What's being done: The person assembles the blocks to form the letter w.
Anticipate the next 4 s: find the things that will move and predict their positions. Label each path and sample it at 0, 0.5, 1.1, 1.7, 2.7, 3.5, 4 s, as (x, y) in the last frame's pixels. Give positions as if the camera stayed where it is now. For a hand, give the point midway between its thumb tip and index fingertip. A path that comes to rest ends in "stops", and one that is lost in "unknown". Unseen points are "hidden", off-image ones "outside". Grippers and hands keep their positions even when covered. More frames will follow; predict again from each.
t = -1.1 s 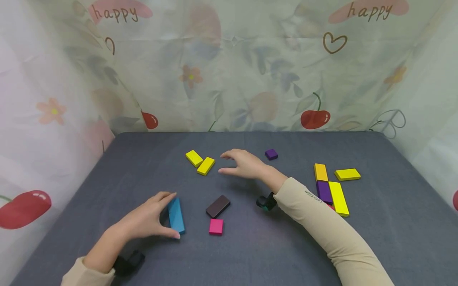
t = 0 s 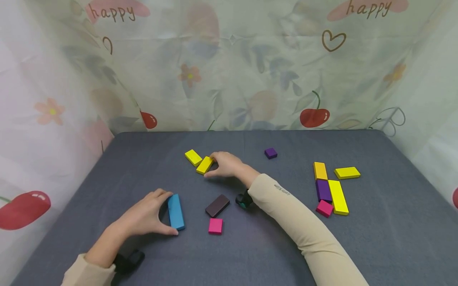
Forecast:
long blue block: (176, 212) (189, 201) (195, 196) stops
yellow rectangular block: (205, 165) (205, 165) (205, 165) (204, 165) (197, 164) (190, 170) (186, 170)
left hand: (179, 209) (190, 198) (196, 194) (196, 195) stops
right hand: (208, 165) (208, 165) (208, 166) (208, 165) (201, 163) (193, 167) (189, 167)

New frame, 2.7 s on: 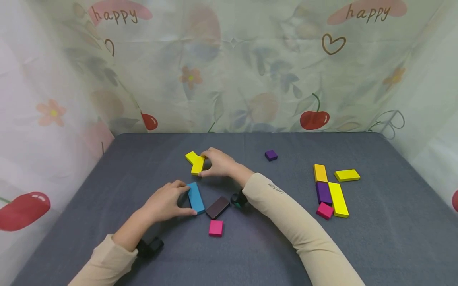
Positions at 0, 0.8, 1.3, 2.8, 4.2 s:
yellow rectangular block: (198, 165) (190, 171) (187, 172) (188, 175) (187, 175)
right hand: (201, 164) (194, 168) (189, 168) (190, 172) (190, 172)

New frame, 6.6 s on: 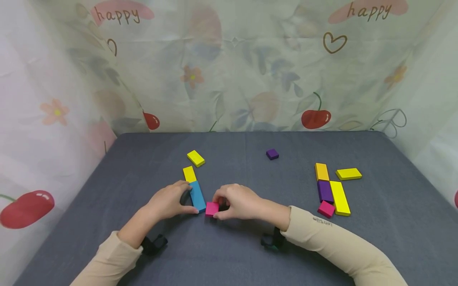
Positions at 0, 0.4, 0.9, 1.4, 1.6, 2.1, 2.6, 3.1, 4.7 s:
pink square block: (212, 209) (209, 202) (209, 196) (213, 199) (214, 201) (213, 204) (213, 210) (213, 213) (212, 214)
dark brown block: (217, 208) (217, 208) (217, 208) (220, 214) (222, 216) (224, 218) (226, 220) stops
right hand: (216, 209) (212, 201) (212, 196) (216, 199) (217, 201) (217, 203) (218, 209) (216, 212) (216, 208)

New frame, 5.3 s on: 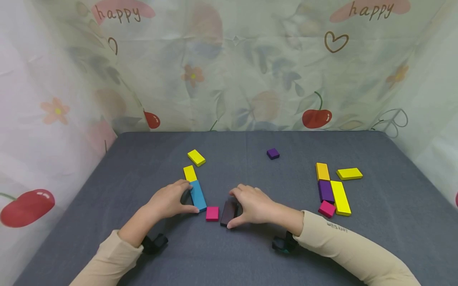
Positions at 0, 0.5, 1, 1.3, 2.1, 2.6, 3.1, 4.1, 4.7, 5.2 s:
dark brown block: (229, 212) (229, 213) (229, 211) (230, 208) (230, 200) (228, 198) (227, 198) hidden (226, 199) (226, 199)
right hand: (229, 208) (230, 212) (231, 209) (232, 207) (232, 200) (230, 198) (228, 197) unknown

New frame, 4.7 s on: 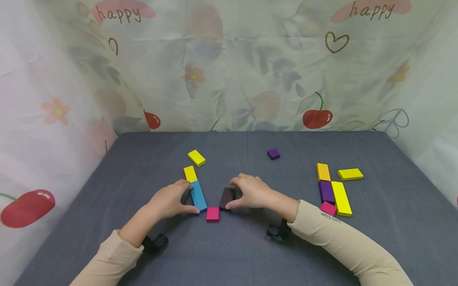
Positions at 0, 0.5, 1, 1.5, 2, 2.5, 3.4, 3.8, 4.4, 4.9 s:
yellow rectangular block: (197, 158) (197, 158) (197, 158) (197, 158) (195, 158) (197, 159) (214, 154) (219, 159) (229, 167) (234, 171)
right hand: (228, 194) (222, 172) (206, 160) (199, 156) (196, 156) (197, 158) (214, 154) (219, 159) (228, 167) (233, 171)

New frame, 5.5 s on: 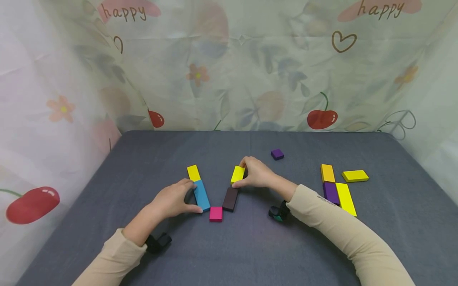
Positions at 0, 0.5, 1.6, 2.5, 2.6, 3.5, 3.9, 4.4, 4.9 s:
right hand: (237, 175) (236, 175) (239, 175) (238, 176) (238, 176) (241, 172) (258, 159) (276, 152) (276, 152)

